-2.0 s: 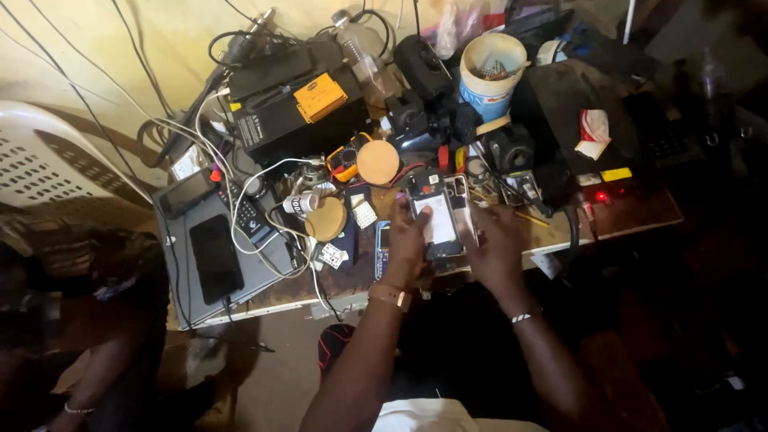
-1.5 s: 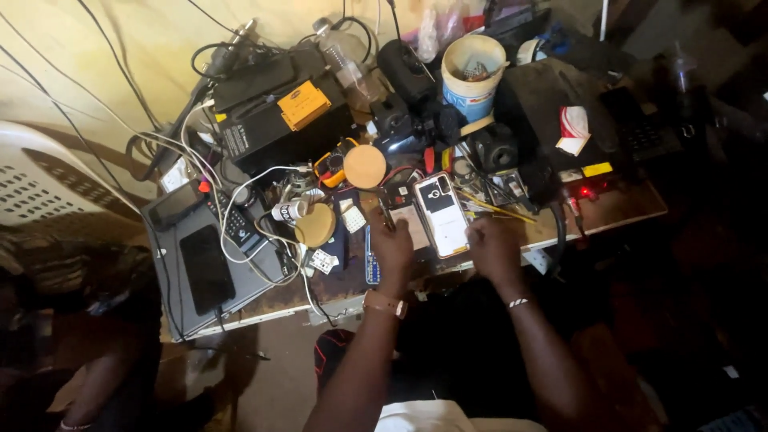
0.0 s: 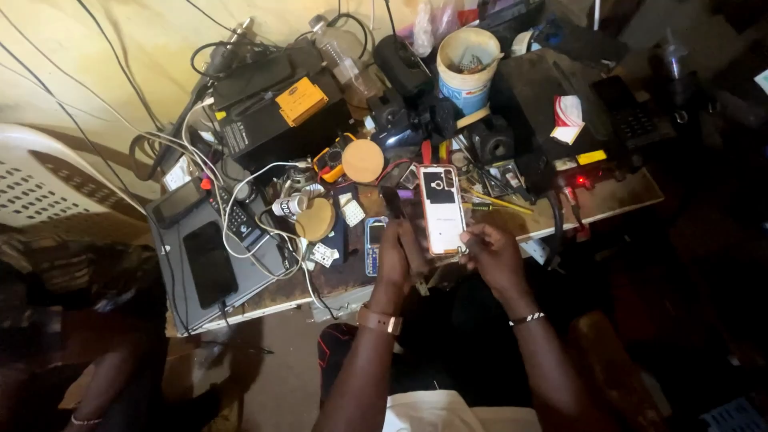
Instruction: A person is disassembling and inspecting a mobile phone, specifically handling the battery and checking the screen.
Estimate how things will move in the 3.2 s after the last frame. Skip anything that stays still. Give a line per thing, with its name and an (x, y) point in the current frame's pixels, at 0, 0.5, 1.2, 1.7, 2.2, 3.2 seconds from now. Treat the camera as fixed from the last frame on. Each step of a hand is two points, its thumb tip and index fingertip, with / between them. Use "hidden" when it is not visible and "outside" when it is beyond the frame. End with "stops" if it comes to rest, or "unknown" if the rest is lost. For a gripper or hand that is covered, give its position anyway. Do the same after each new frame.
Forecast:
opened dark smartphone body with battery: (404, 228) (404, 226) (412, 225) (399, 243) (410, 236) (437, 234)
pink-edged white phone back cover: (442, 211) (433, 221) (439, 225) (453, 226) (445, 233) (455, 238)
left hand: (407, 221)/(415, 216) (424, 250)/(399, 216) (430, 251)/(413, 212) (412, 238)/(410, 235) (422, 235)/(395, 199) (433, 230)/(411, 193)
right hand: (464, 235)/(464, 232) (454, 233)/(458, 226) (467, 217)/(463, 210) (466, 237)/(467, 226) (457, 249)/(459, 233) (453, 260)/(448, 237)

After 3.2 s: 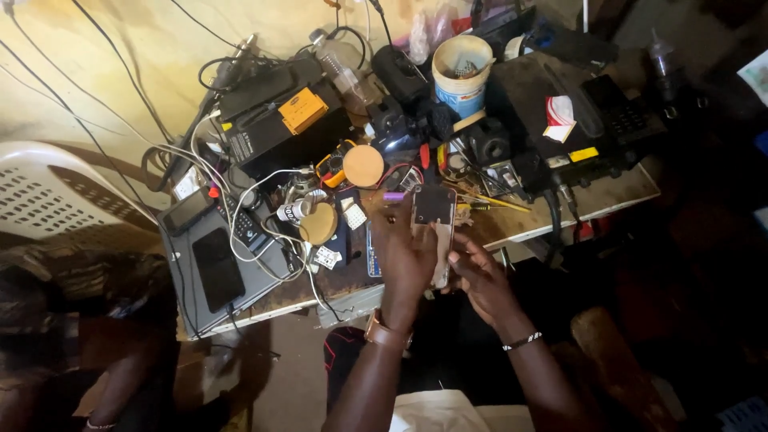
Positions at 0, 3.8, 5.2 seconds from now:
left hand: (428, 228)/(405, 193) (251, 264)/(217, 276) (332, 294)/(302, 280)
right hand: (450, 257)/(444, 236) (522, 349)/(570, 318) (524, 330)/(545, 305)

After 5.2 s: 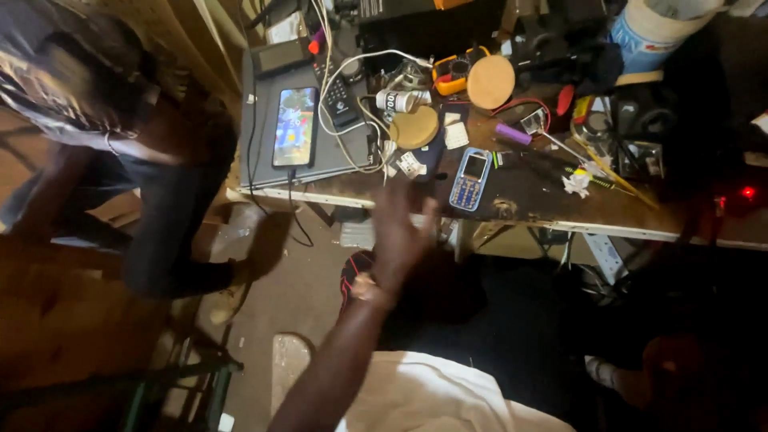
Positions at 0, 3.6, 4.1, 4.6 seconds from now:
blue keypad phone: (470, 179) (495, 226) (472, 336) (430, 327)
left hand: (433, 203)/(411, 173) (483, 213)/(458, 196) (477, 293)/(446, 261) (420, 284)/(435, 275)

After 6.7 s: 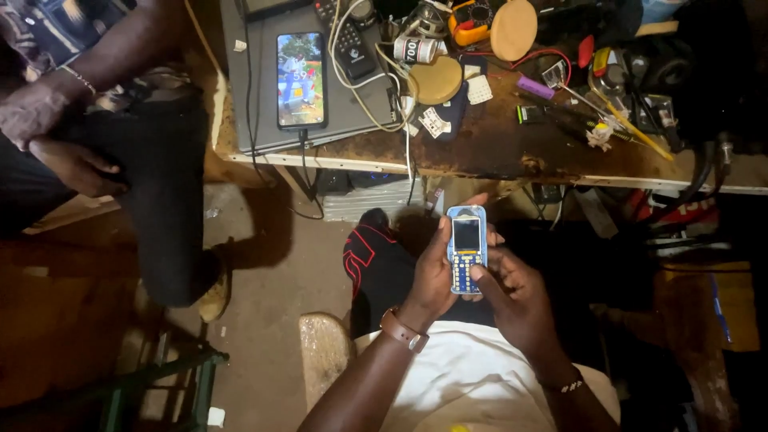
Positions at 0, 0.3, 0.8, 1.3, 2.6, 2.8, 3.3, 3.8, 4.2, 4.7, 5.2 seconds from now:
right hand: (473, 269)/(463, 257) (469, 274)/(465, 254) (470, 278)/(464, 255) (470, 277)/(463, 253) (471, 287)/(468, 271) stops

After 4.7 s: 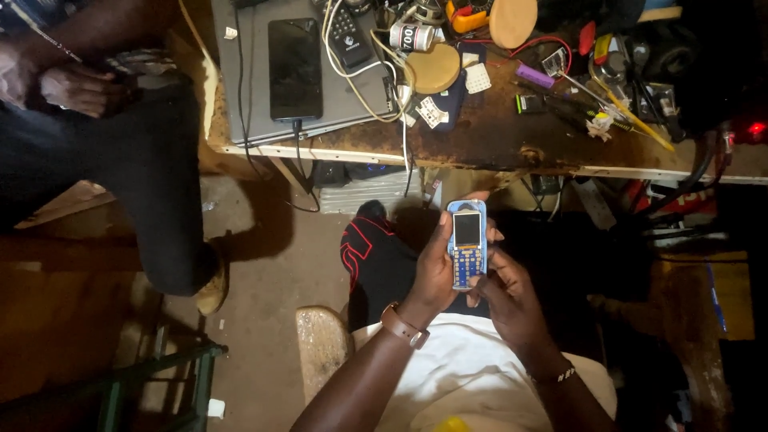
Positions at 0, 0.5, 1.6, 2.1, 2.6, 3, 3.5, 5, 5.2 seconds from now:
right hand: (471, 277)/(462, 261) (471, 278)/(459, 264) (476, 267)/(459, 257) (471, 277)/(459, 261) (475, 273)/(463, 265) (477, 265)/(462, 269) (476, 253)/(466, 274) (478, 253)/(466, 280) (474, 253)/(460, 267)

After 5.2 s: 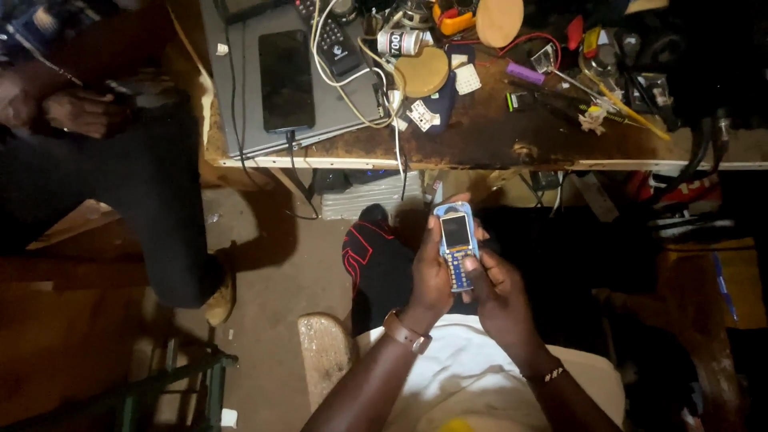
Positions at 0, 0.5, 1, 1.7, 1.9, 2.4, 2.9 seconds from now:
right hand: (468, 254)/(455, 269) (462, 278)/(450, 260) (476, 255)/(463, 280) (462, 274)/(448, 259) (456, 298)/(452, 255) (463, 272)/(459, 262) (475, 262)/(463, 262)

